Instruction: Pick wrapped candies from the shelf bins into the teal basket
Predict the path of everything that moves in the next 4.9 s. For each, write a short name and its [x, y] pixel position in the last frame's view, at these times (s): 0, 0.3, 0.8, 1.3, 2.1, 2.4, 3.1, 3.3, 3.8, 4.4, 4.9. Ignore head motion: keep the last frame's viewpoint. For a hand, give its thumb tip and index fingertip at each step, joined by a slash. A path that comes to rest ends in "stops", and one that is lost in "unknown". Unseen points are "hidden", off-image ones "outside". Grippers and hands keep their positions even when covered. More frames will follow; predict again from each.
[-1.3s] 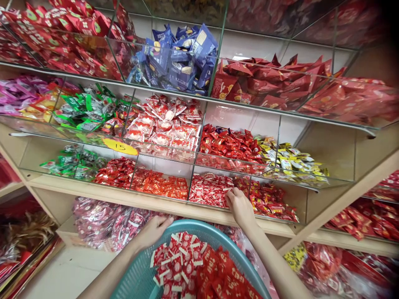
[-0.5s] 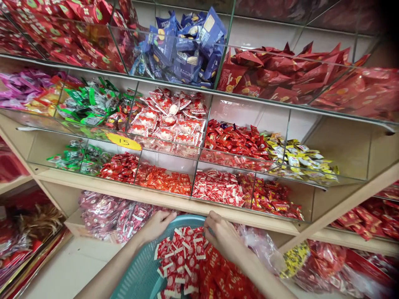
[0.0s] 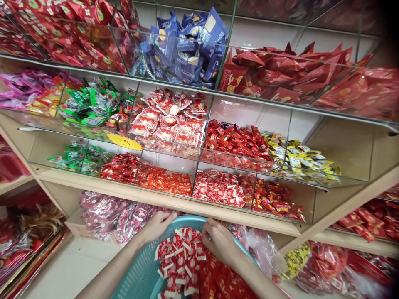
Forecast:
small red-and-white wrapped candy: hidden hidden hidden hidden [244, 196] [219, 212] [203, 230] [199, 227] [198, 225] hidden hidden
right hand: [207, 234]/[206, 239] [208, 232]/[206, 236] [221, 214]/[220, 219] [248, 203]/[247, 208] [245, 198]/[246, 202] [227, 211]/[228, 217] [209, 230]/[208, 235] [209, 226]/[208, 232] [208, 222]/[207, 228] [215, 211]/[213, 215] [228, 198]/[229, 202]

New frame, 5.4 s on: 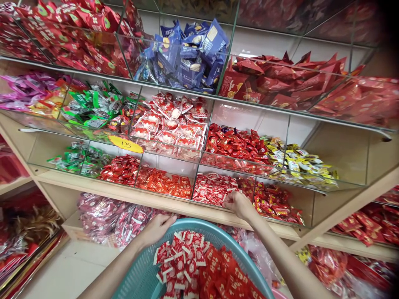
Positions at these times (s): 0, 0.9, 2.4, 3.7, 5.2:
small red-and-white wrapped candy: [227, 199] [222, 201] [189, 238] hidden hidden
right hand: [226, 203]/[226, 206] [226, 201]/[225, 205] [193, 236]/[192, 242] [216, 197]/[217, 202] [193, 247]/[192, 252]

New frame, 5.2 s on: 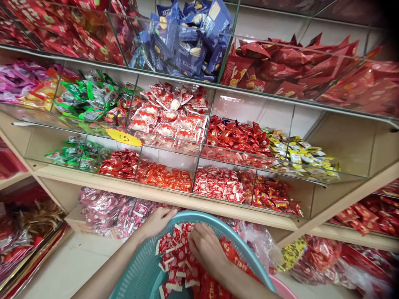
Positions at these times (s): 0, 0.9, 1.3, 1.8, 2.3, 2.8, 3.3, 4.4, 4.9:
handful of red-and-white wrapped candies: hidden hidden hidden [179, 252] [191, 234] [227, 181] [229, 181] hidden hidden
right hand: [194, 238]/[193, 243] [187, 247]/[187, 249] [182, 255]/[185, 256] [176, 257]/[179, 256] [191, 235]/[194, 241] [226, 184]/[223, 181] [228, 182]/[226, 184] [207, 231]/[206, 238] [202, 225]/[201, 230]

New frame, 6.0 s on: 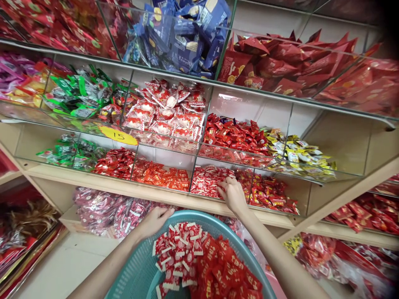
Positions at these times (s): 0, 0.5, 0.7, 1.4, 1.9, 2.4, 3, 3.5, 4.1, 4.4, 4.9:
small red-and-white wrapped candy: hidden hidden [217, 187] [207, 197] [199, 231] [195, 232] hidden hidden hidden hidden hidden
small red-and-white wrapped candy: hidden hidden hidden hidden hidden hidden hidden hidden hidden [216, 184] [205, 202]
right hand: [219, 186]/[219, 188] [217, 186]/[216, 187] [218, 186]/[217, 188] [218, 197]/[217, 201] [203, 231]/[201, 235] [199, 232]/[197, 236] [192, 228]/[194, 232] [214, 196]/[215, 201] [219, 185]/[217, 185] [218, 183]/[217, 186] [215, 202]/[213, 205]

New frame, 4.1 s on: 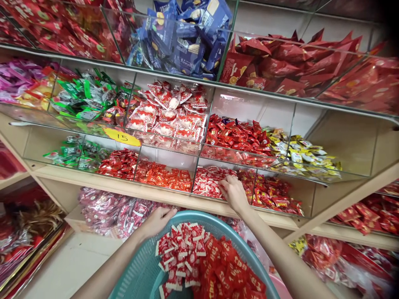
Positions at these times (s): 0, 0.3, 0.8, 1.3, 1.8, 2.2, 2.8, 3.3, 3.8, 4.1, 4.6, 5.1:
small red-and-white wrapped candy: hidden [219, 184] [208, 202] [187, 251] hidden hidden hidden hidden hidden hidden hidden hidden
handful of red-and-white wrapped candies: hidden hidden hidden hidden [171, 237] [172, 234] [182, 226] [218, 180] [212, 175] hidden hidden hidden
right hand: [221, 185]/[220, 185] [221, 184]/[220, 186] [218, 203]/[215, 206] [191, 250]/[189, 258] [171, 239]/[172, 245] [171, 237]/[171, 240] [182, 226]/[183, 227] [217, 181]/[215, 180] [214, 178]/[211, 178] [214, 179]/[211, 176] [211, 178]/[210, 179] [213, 179]/[212, 180]

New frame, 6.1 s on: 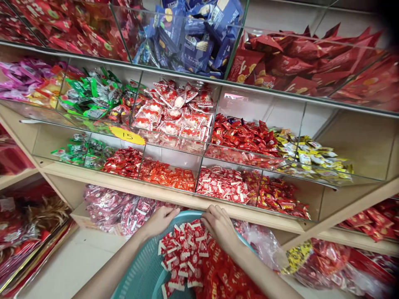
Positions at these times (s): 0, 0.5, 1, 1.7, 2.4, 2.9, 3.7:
teal plastic basket: [195, 265] [196, 259] [195, 255] [193, 264] [189, 269] [189, 269] [192, 262]
small red-and-white wrapped candy: hidden hidden hidden [210, 180] [191, 208] [171, 230] hidden
left hand: [180, 210]/[176, 223] [181, 211]/[177, 224] [180, 209]/[176, 224] [180, 208]/[178, 222] [173, 202]/[178, 222] stops
right hand: [203, 218]/[203, 219] [211, 181]/[210, 182] [209, 177]/[208, 179] [210, 179]/[209, 181] [196, 203]/[195, 208] [175, 224]/[175, 236] [186, 207]/[184, 211]

